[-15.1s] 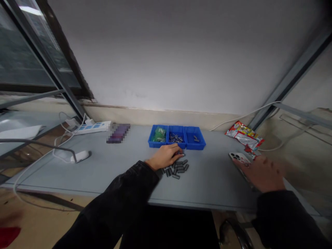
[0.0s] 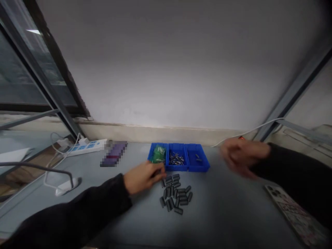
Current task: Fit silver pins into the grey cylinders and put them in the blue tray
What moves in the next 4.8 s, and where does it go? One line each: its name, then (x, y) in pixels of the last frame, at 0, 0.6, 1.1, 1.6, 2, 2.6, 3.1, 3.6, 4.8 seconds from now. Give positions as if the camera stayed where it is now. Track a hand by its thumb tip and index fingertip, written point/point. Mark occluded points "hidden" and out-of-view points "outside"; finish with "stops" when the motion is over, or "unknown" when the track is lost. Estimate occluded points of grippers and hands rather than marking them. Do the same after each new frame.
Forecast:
grey cylinder: (190, 197) (190, 197) (190, 197) (172, 165) (173, 174) (172, 177) (174, 175) (172, 176) (171, 176)
left hand: (162, 183)/(158, 186) (167, 176)/(168, 176) (168, 179)/(170, 179) (168, 181)/(171, 179) (172, 179)/(173, 173) (171, 178)/(172, 175) stops

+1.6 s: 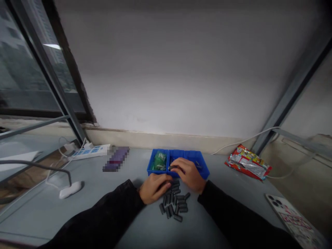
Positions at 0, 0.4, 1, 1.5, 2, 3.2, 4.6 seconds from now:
grey cylinder: (174, 168) (175, 176) (174, 180) (175, 178) (173, 179) (172, 179) (196, 160)
right hand: (173, 167)/(171, 167) (178, 179)/(174, 179) (176, 178)/(174, 179) (175, 180)/(175, 180) (176, 179)/(176, 181) (176, 179)/(174, 180) (197, 159)/(199, 161)

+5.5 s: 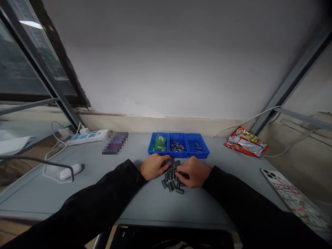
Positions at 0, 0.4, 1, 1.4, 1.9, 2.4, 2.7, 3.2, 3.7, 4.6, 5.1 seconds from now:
grey cylinder: (179, 174) (187, 167) (184, 169) (180, 166) (178, 165) (176, 161) stops
left hand: (171, 163)/(173, 161) (177, 181)/(178, 177) (182, 193)/(182, 189) (180, 182)/(182, 176) (176, 169)/(178, 164) (175, 164)/(176, 160) stops
right hand: (178, 173)/(182, 175) (183, 166)/(186, 169) (180, 167)/(182, 170) (180, 164)/(180, 167) (180, 167)/(181, 167) (180, 162)/(178, 160) (181, 160)/(178, 160) (179, 162)/(178, 161) stops

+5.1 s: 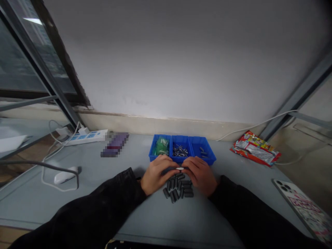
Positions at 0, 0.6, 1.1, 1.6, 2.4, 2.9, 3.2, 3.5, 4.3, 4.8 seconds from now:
grey cylinder: (180, 168) (202, 142) hidden hidden hidden hidden hidden hidden hidden hidden
left hand: (178, 171)/(179, 168) (176, 172)/(174, 172) (171, 171)/(173, 171) (170, 172)/(174, 167) (174, 172)/(176, 169) (177, 172)/(178, 167) stops
right hand: (182, 170)/(182, 169) (203, 144)/(205, 144) (204, 144)/(204, 144) (180, 175)/(180, 176) (179, 173)/(176, 169) (181, 171)/(179, 167) (182, 171)/(181, 169) (182, 173)/(182, 172) (180, 174)/(181, 169) (181, 174)/(180, 168)

